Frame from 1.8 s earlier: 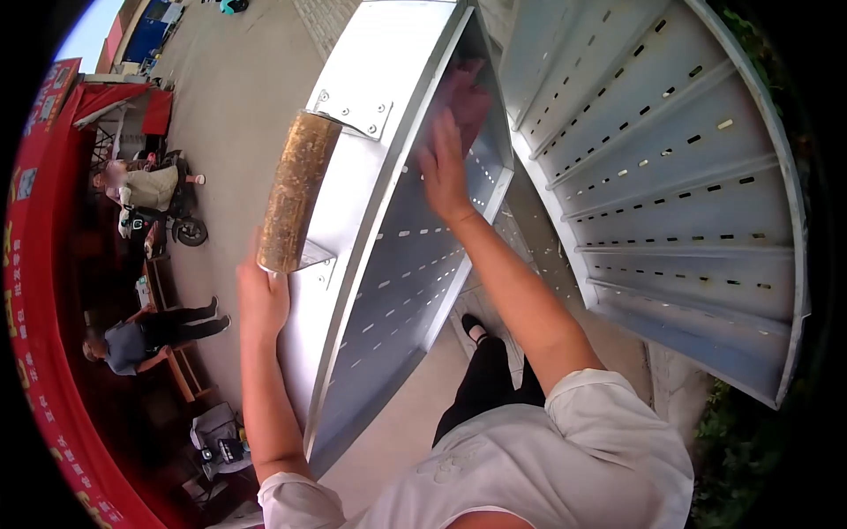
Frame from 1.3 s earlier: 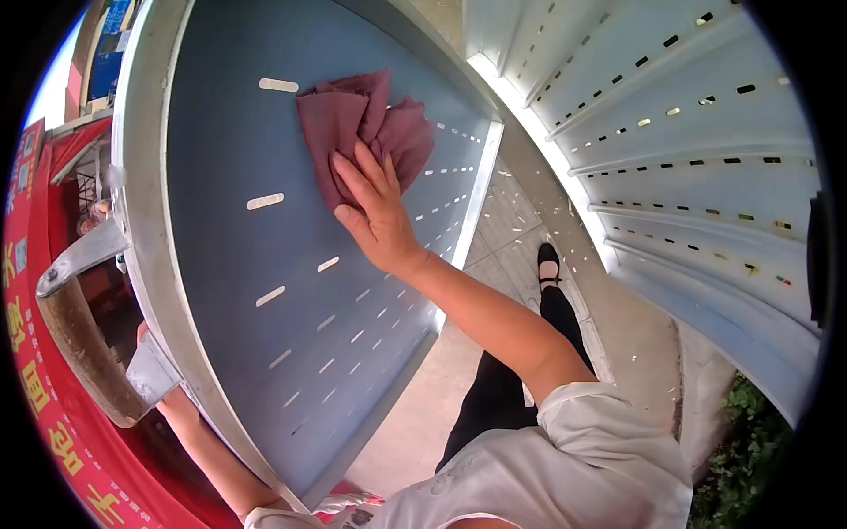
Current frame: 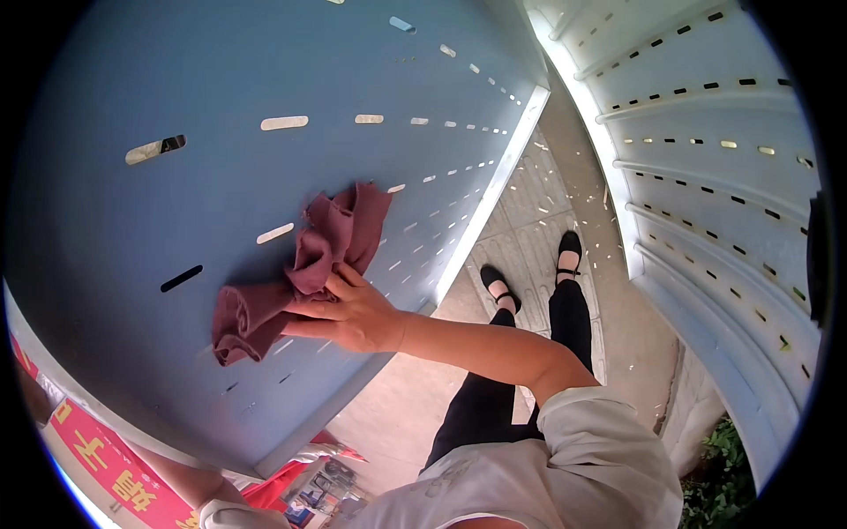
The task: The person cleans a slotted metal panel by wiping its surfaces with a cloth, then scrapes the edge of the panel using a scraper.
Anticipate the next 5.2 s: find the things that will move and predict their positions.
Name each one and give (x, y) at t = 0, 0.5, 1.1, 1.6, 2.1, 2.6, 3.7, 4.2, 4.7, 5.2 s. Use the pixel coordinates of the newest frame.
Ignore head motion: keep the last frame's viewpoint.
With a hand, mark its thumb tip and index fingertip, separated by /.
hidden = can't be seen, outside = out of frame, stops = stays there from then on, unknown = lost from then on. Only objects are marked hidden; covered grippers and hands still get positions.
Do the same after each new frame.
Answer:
slotted metal panel with wooden handles: (318, 198) (330, 260) (358, 294) (352, 314) (297, 372) (371, 339) (708, 150) (712, 168) stops
mauve cleaning cloth: (307, 268) (198, 293) outside (239, 516) outside outside hidden (547, 420) (544, 317) (480, 263)
left hand: (84, 331)/(91, 317) (60, 329)/(79, 303) (137, 473)/(112, 406) (247, 512)/(225, 507) (157, 462)/(149, 467) unknown
right hand: (321, 315)/(296, 309) (231, 355)/(189, 361) outside/(187, 515) (152, 490)/(215, 497) outside/(165, 526) unknown

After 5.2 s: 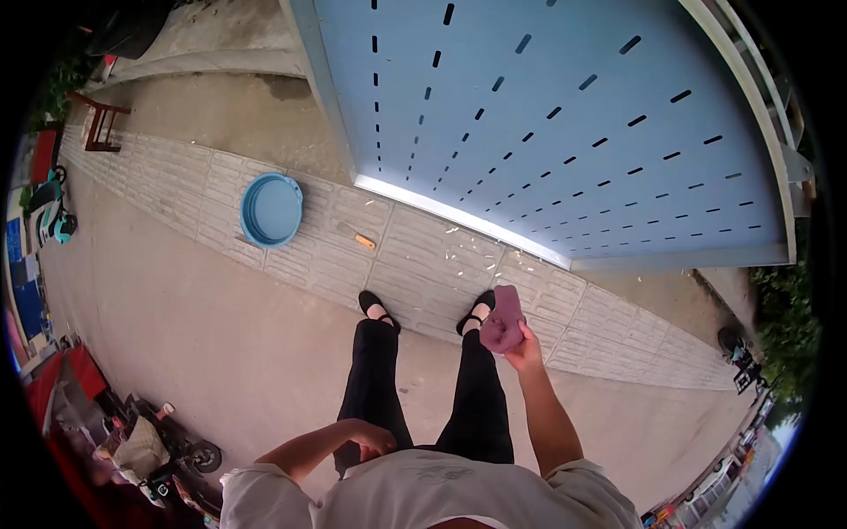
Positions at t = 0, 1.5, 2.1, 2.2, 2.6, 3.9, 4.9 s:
mauve cleaning cloth: (502, 321) (393, 101) (374, 191) (386, 201) hidden (510, 229) (607, 233)
left hand: (390, 460)/(395, 460) (421, 278)/(424, 272) (416, 280)/(418, 274) (418, 285)/(421, 279) (416, 281)/(420, 272) (428, 289)/(434, 277) (430, 283)/(435, 271)
right hand: (521, 321)/(508, 313) (383, 89)/(390, 65) (371, 185)/(369, 174) (381, 187)/(376, 177) (452, 91)/(448, 84) (512, 229)/(507, 223) (617, 244)/(626, 239)

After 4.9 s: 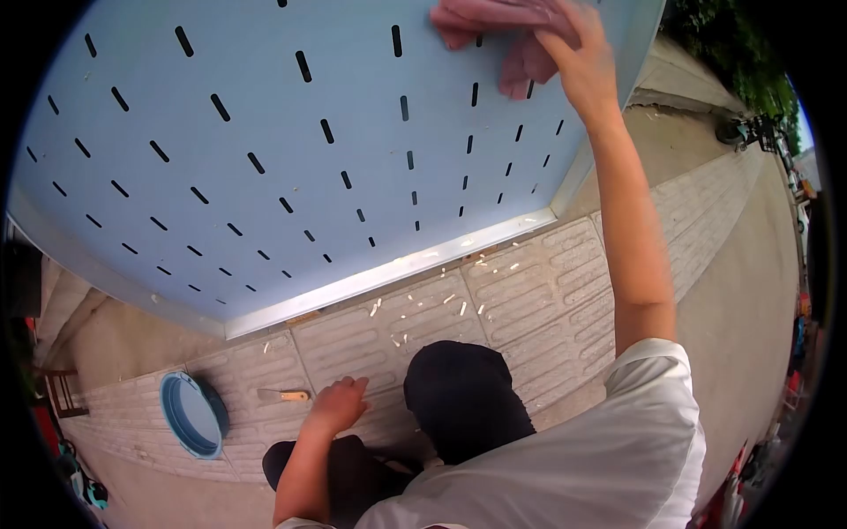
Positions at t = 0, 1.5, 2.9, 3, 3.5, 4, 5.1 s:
mauve cleaning cloth: (510, 33) (555, 215) (360, 296) (341, 299) (269, 375) (226, 406) (231, 406)
wooden-handled metal scraper: (283, 394) (283, 394) (283, 394) (283, 394) (283, 394) (283, 394) (291, 378)
left hand: (367, 406)/(364, 382) (367, 407)/(364, 385) (375, 414)/(374, 409) (370, 415)/(370, 409) (250, 386)/(205, 371) (230, 408)/(208, 390) (197, 395)/(210, 384)
right hand: (546, 27)/outside (573, 202)/(575, 186) (350, 282)/(348, 273) (327, 289)/(323, 280) (262, 345)/(257, 342) (287, 384)/(281, 382) (297, 390)/(302, 391)

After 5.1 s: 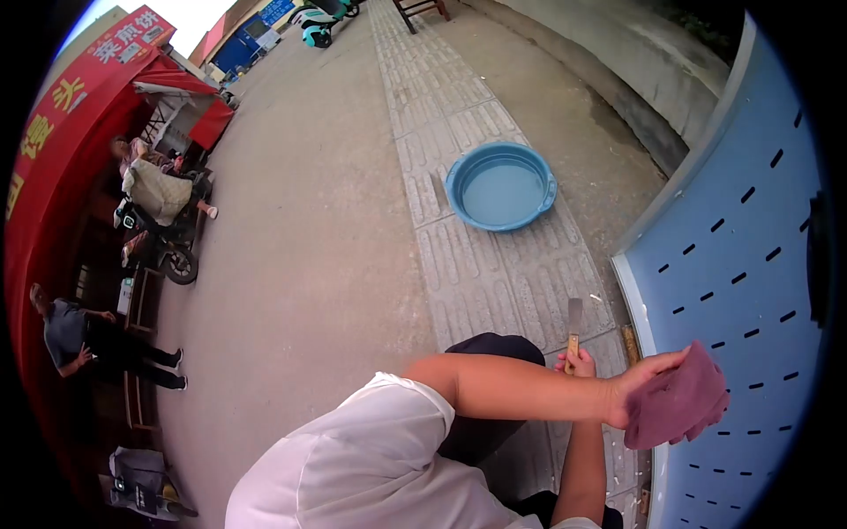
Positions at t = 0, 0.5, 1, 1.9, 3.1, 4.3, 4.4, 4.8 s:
mauve cleaning cloth: (676, 398) (664, 424) (650, 424) (647, 379) (620, 265) (624, 247) stops
wooden-handled metal scraper: (573, 335) (588, 327) (591, 332) (635, 291) (658, 243) (660, 216) (661, 219) (656, 224)
left hand: (683, 342)/(699, 374) (689, 353)/(694, 393) (691, 371)/(700, 401) (693, 330)/(692, 358) (651, 235)/(643, 202) (656, 214)/(648, 205) stops
right hand: (569, 349)/(566, 354) (575, 344)/(581, 340) (586, 338)/(574, 337) (648, 273)/(634, 273) (669, 258)/(653, 259) (682, 226)/(677, 214) (684, 229)/(680, 217) (675, 234)/(670, 223)

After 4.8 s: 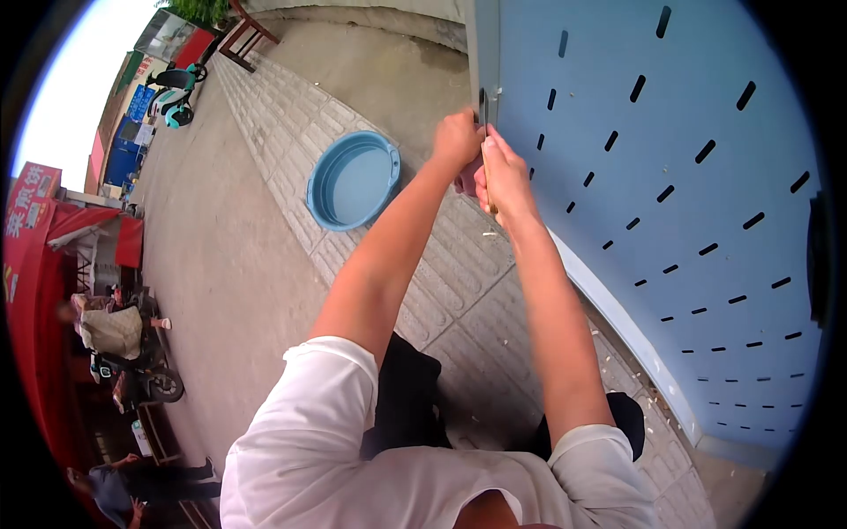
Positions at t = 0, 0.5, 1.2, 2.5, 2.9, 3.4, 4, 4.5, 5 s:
mauve cleaning cloth: (466, 179) (467, 178) (480, 188) (460, 291) (339, 269) (381, 307) (362, 278) (416, 172) (457, 109)
wooden-handled metal scraper: (484, 139) (485, 130) (502, 58) (505, 120) (499, 162) (492, 201) (484, 192) (485, 184) (485, 179)
left hand: (485, 130)/(472, 124) (485, 125)/(471, 120) (478, 146)/(470, 136) (466, 266)/(479, 257) (350, 263)/(391, 233) (365, 264)/(394, 240) (343, 237)/(355, 197) (441, 169)/(433, 153) (457, 129)/(466, 119)
right hand: (489, 141)/(489, 131) (486, 142)/(489, 130) (505, 73)/(506, 59) (507, 131)/(507, 118) (503, 174)/(501, 167) (499, 190)/(491, 206) (488, 188)/(483, 202) (485, 188)/(483, 184) (487, 185)/(486, 179)

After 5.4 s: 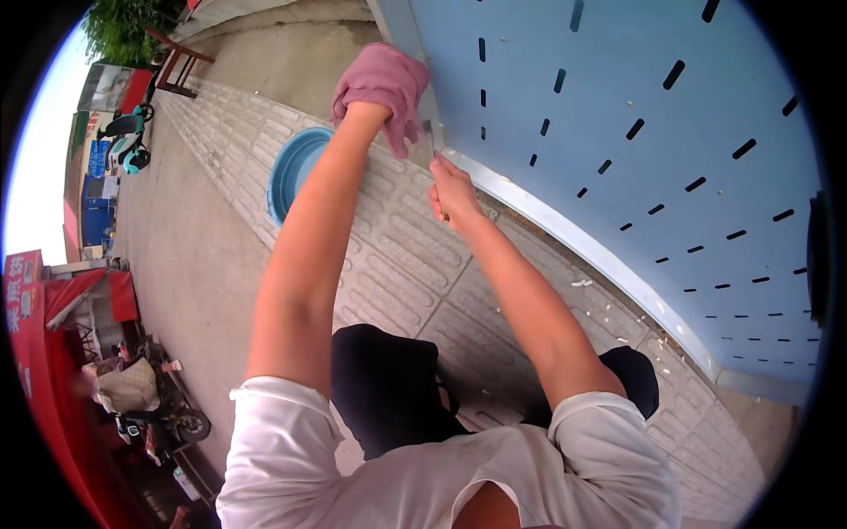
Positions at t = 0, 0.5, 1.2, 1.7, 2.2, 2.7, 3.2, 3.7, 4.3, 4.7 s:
mauve cleaning cloth: (385, 86) (384, 90) (399, 92) (408, 82) (400, 81) (427, 235) (389, 312) hidden hidden hidden
wooden-handled metal scraper: (433, 155) (447, 176) (528, 223) (501, 209) (504, 206) (529, 227) (519, 214) (508, 198) (498, 199) (470, 172)
left hand: (391, 112)/(393, 94) (397, 109)/(393, 101) (403, 128)/(405, 105) (420, 123)/(423, 107) (416, 126)/(422, 112) (463, 230)/(465, 226) (455, 383)/(504, 380) unknown
right hand: (436, 161)/(435, 154) (442, 186)/(447, 178) (522, 235)/(532, 218) (494, 228)/(507, 205) (508, 227)/(510, 201) (508, 220)/(503, 201) (541, 211)/(542, 201) (518, 208)/(518, 209) (506, 207)/(506, 209) (470, 178)/(472, 172)

